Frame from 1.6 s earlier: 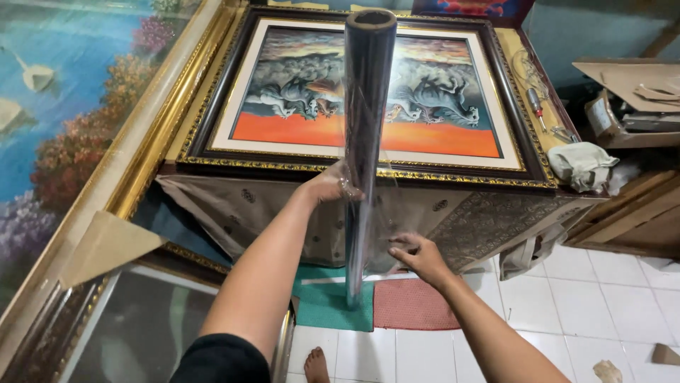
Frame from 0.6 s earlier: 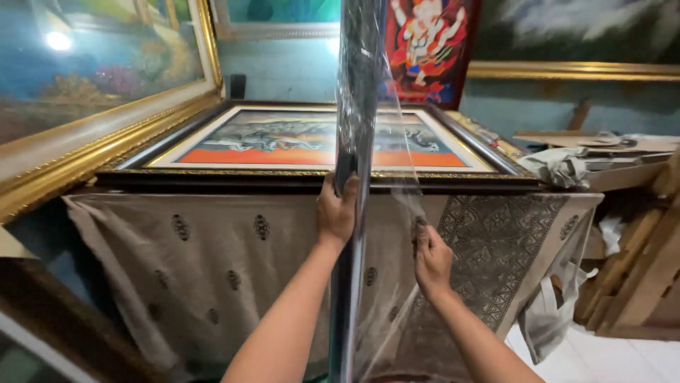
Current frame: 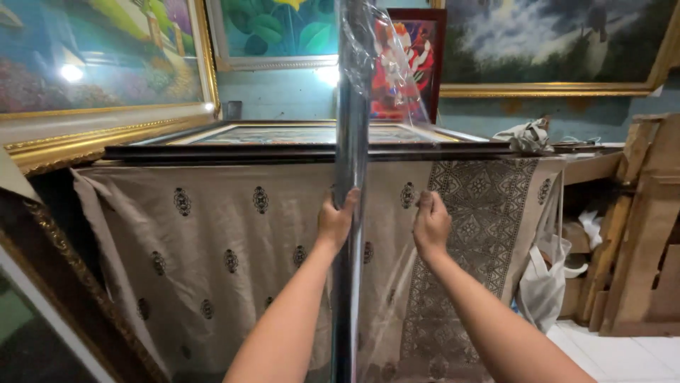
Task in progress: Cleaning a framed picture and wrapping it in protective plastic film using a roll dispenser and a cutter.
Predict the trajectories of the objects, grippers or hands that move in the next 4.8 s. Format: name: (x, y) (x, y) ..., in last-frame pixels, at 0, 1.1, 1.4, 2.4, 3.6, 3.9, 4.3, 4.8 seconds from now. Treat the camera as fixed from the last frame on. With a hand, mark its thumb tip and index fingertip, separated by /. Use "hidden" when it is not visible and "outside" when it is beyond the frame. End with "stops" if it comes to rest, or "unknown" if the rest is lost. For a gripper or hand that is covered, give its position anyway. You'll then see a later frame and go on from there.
roll of clear plastic film: (348, 191) (327, 186) (325, 181) (315, 175) (304, 193) (298, 196) (289, 197) (282, 198)
clear plastic film sheet: (393, 197) (393, 190) (393, 185) (399, 186) (394, 207) (395, 211) stops
left hand: (357, 184)/(346, 193) (339, 194)/(327, 195) (348, 204)/(323, 193) (329, 197)/(312, 188) (312, 202)/(295, 199) (321, 211)/(310, 208) (306, 209)/(282, 210) (315, 212)/(271, 217)
right hand: (428, 191)/(416, 205) (442, 183)/(434, 194) (449, 183)/(440, 190) (474, 180)/(465, 187) (472, 192)/(480, 180) (470, 186)/(472, 185) (480, 191)/(482, 192) (500, 188)/(498, 191)

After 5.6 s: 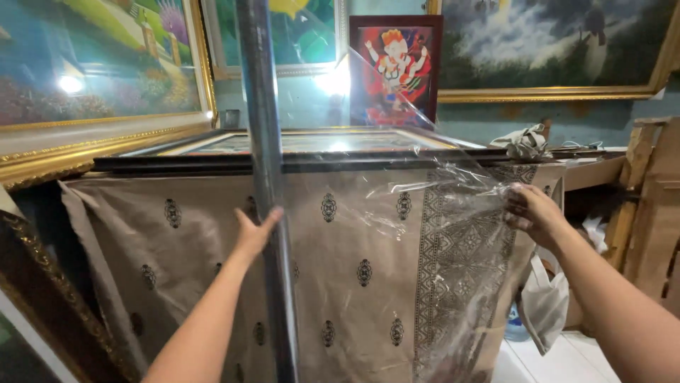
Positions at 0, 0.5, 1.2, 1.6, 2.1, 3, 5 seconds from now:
roll of clear plastic film: (269, 191) (226, 184) (227, 188) (241, 186) (237, 198) (183, 194) (192, 225)
clear plastic film sheet: (393, 207) (395, 209) (374, 196) (384, 186) (373, 209) (356, 200) hidden
left hand: (278, 213)/(232, 212) (252, 210)/(219, 212) (252, 214)/(211, 214) (266, 218)/(221, 215) (257, 222)/(231, 226) (218, 224)/(184, 216) (207, 230)/(195, 233)
right hand: (514, 186)/(511, 188) (553, 195)/(558, 194) (489, 157)/(488, 166) (497, 119)/(511, 106) (457, 191)/(462, 196) (481, 170)/(488, 168) unknown

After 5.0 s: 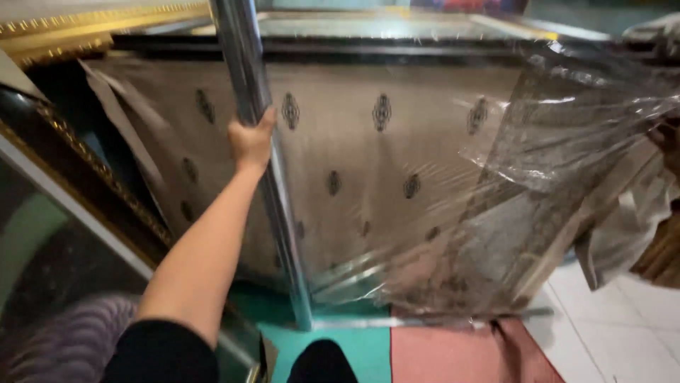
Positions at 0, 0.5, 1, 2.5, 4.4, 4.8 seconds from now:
roll of clear plastic film: (255, 106) (244, 121) (253, 102) (181, 40) (123, 32) (124, 10)
clear plastic film sheet: hidden hidden (460, 141) (433, 98) hidden (398, 117)
left hand: (272, 113)/(258, 117) (247, 108)/(242, 103) (271, 112)/(269, 110) (203, 64)/(145, 72) (171, 73)/(125, 24) (381, 50)/(356, 58)

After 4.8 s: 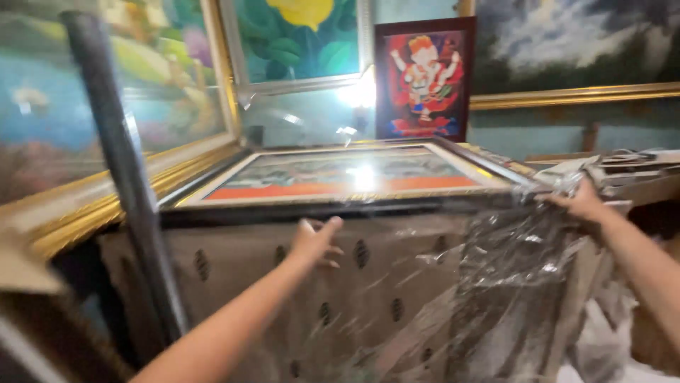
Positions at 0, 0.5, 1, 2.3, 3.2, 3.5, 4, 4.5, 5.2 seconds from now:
roll of clear plastic film: (138, 207) (138, 207) (138, 207) (138, 207) (138, 207) (138, 207) (138, 207) (136, 204) (79, 111)
clear plastic film sheet: (367, 245) (369, 277) (360, 242) (389, 252) (389, 252) (389, 252) (389, 252) (389, 252) (370, 251)
red utility cutter: hidden hidden hidden hidden (644, 281) (659, 313) (455, 179) (252, 96) (258, 18)
left hand: (339, 221)/(322, 223) (400, 177)/(391, 189) (473, 60)/(491, 88) (624, 283)/(624, 300) (598, 265)/(599, 277) (544, 287)/(542, 292) (276, 352)/(295, 352) (139, 189)/(151, 197) (202, 78)/(203, 84)
right hand: (543, 198)/(566, 177) (570, 170)/(594, 183) (588, 82)/(561, 94) (605, 317)/(595, 315) (645, 278)/(664, 296) (659, 317)/(649, 309) (453, 159)/(431, 178) (257, 69)/(231, 100) (227, 23)/(247, 40)

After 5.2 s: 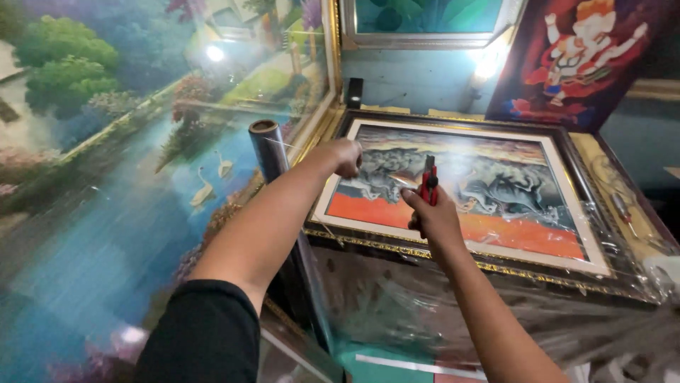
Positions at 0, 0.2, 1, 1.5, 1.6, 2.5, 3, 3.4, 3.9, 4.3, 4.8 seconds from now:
clear plastic film sheet: (457, 277) (465, 279) (447, 272) (439, 279) (437, 275) (442, 269) (446, 258) (447, 258) (443, 265) (445, 263) (451, 262)
red utility cutter: (429, 185) (423, 189) (386, 197) (426, 138) (436, 142) (381, 211) (357, 183) (350, 162) (342, 153) (345, 150) (337, 149)
left hand: (356, 174)/(354, 173) (371, 151)/(369, 153) (340, 186)/(362, 159) (353, 147)/(359, 135) (356, 145)/(359, 136) (369, 150)/(376, 141) (339, 143)/(365, 152) (334, 140)/(367, 147) (330, 141)/(366, 146) (327, 134)/(360, 143) (321, 136)/(360, 143)
right hand: (403, 195)/(414, 201) (396, 192)/(407, 195) (381, 217)/(400, 205) (413, 161)/(429, 156) (411, 168)/(431, 159) (373, 218)/(378, 207) (347, 188)/(355, 185) (341, 164)/(350, 168) (329, 155)/(342, 161) (334, 156)/(344, 161) (324, 151)/(335, 159)

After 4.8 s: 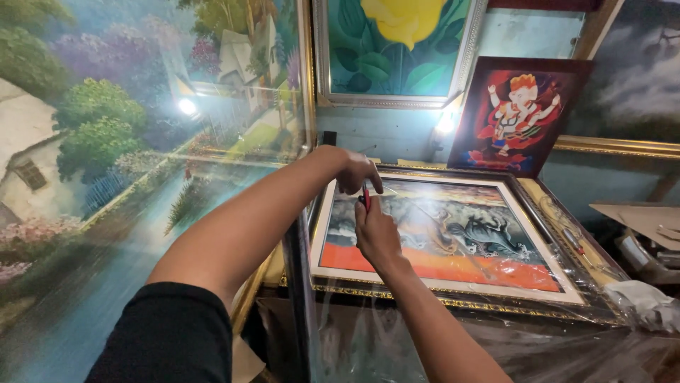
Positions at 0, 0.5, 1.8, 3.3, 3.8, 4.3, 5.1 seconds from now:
clear plastic film sheet: (452, 303) (450, 300) (453, 309) (453, 310) (438, 322) (420, 355) (424, 344)
red utility cutter: (367, 201) (362, 202) (354, 251) (361, 307) (353, 343) (355, 371) outside
left hand: (345, 189)/(381, 194) (343, 190)/(376, 193) (334, 189)/(370, 188) (370, 282)/(377, 281) (370, 292)/(379, 283) (374, 320)/(376, 307) (361, 340)/(356, 334)
right hand: (357, 203)/(362, 211) (352, 204)/(357, 213) (345, 252)/(353, 258) (355, 312)/(360, 318) (349, 347)/(354, 353) (352, 375)/(354, 375) outside

